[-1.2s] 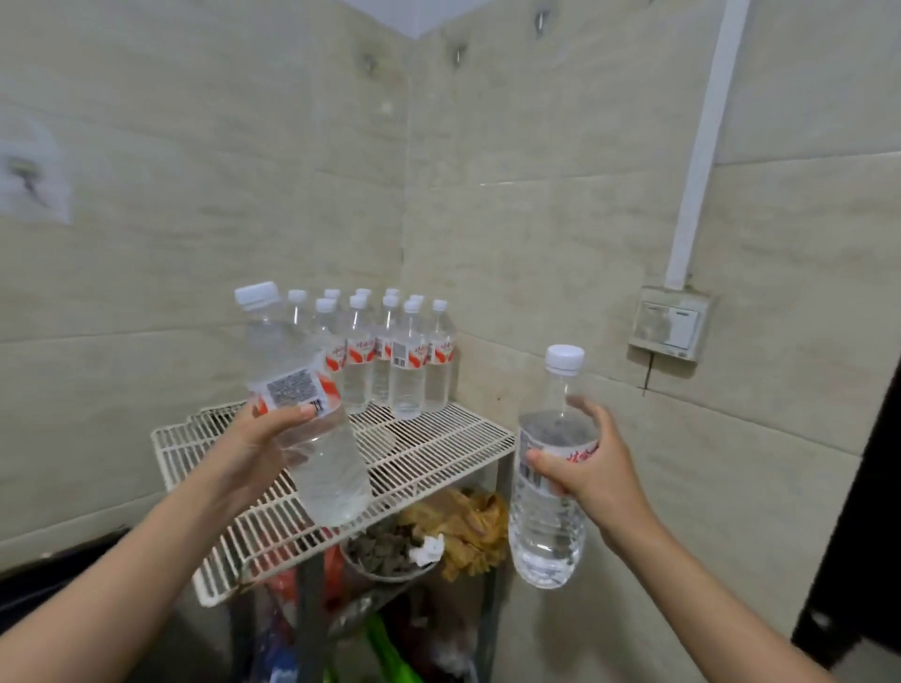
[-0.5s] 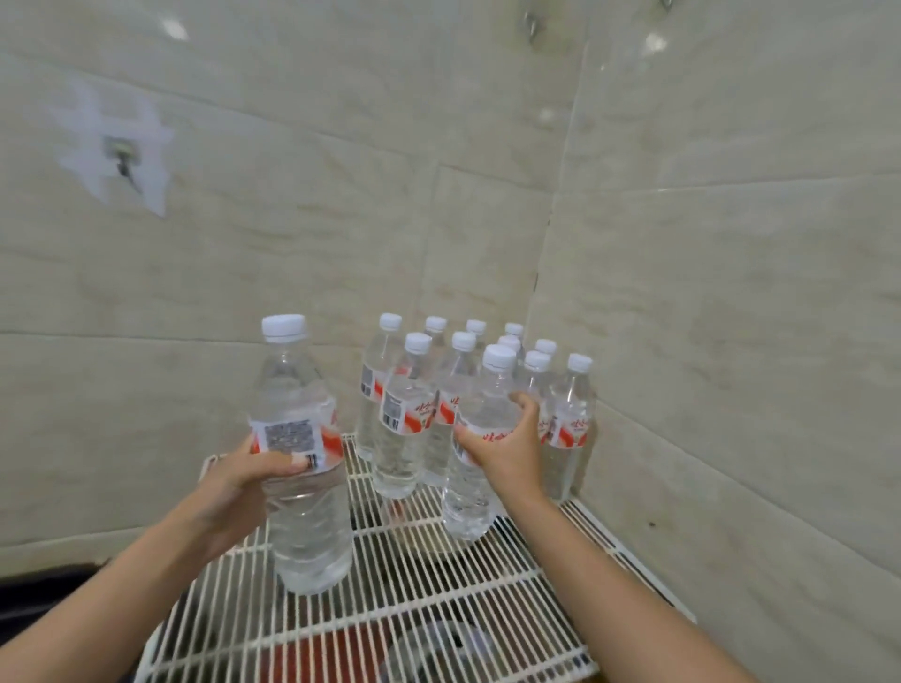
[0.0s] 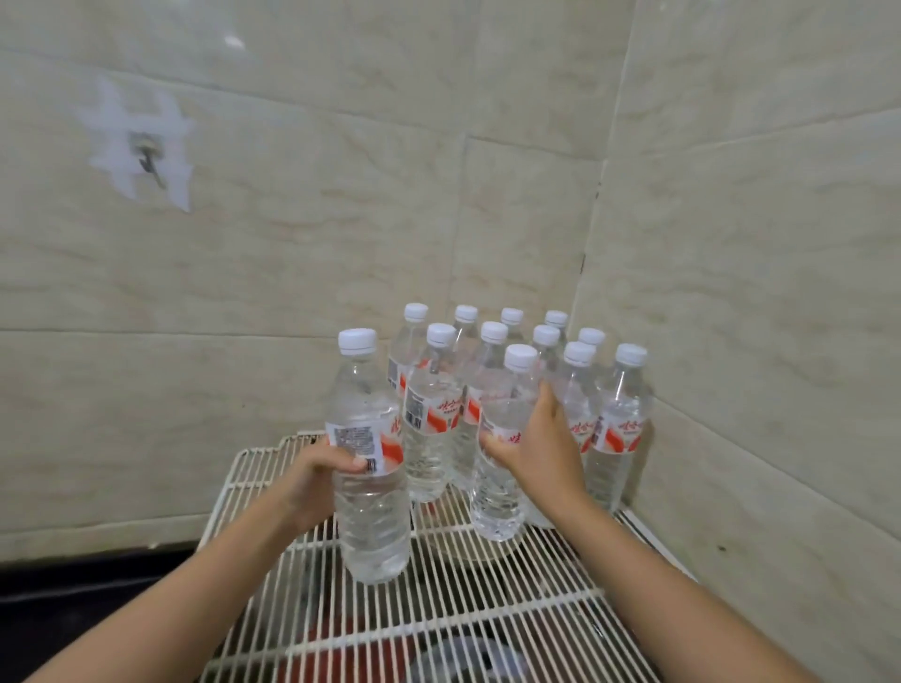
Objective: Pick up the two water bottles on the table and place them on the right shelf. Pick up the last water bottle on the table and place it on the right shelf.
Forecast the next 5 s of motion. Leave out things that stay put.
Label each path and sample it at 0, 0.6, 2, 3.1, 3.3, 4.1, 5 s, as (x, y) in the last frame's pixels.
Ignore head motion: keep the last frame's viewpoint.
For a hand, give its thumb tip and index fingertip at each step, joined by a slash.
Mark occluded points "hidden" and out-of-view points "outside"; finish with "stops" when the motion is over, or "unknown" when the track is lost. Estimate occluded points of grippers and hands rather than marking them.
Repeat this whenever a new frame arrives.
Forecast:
clear water bottle with red label: (367, 459) (424, 473) hidden hidden hidden hidden (464, 440)
left hand: (366, 491)/(403, 460) (439, 485)/(473, 452) unknown
right hand: (473, 430)/(538, 366) (423, 360)/(440, 370) outside unknown

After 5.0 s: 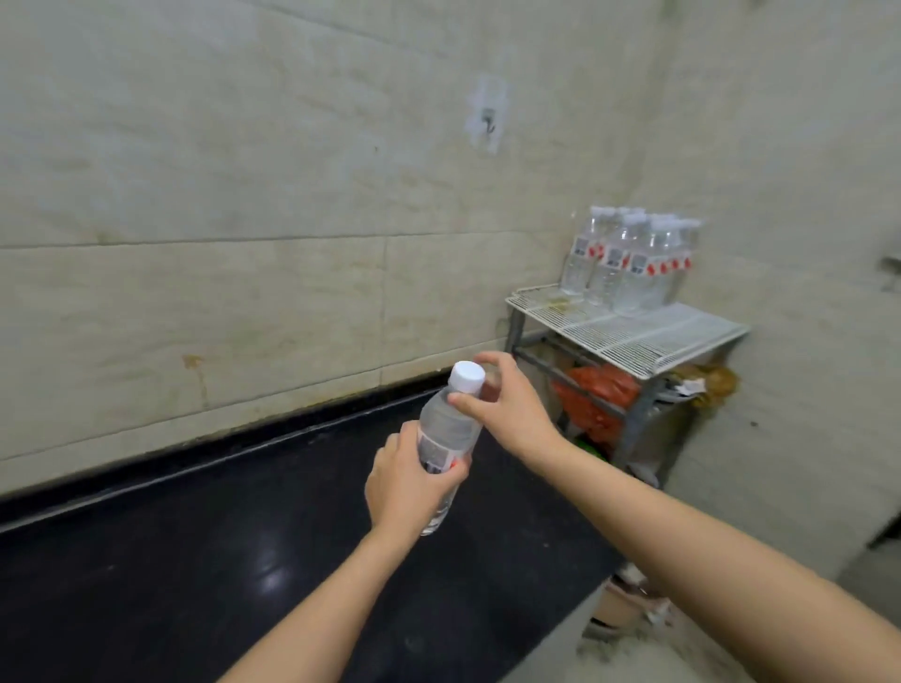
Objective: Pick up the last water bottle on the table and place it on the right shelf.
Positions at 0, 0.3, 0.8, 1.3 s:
clear water bottle with red label: (445, 448) (666, 444) (878, 441) (811, 273)
left hand: (466, 453)/(432, 437) (713, 441)/(665, 434) (747, 419)/(717, 388) (727, 352)/(699, 331)
right hand: (444, 398)/(464, 366) (687, 375)/(701, 375) (898, 368)/outside (835, 221)/(838, 224)

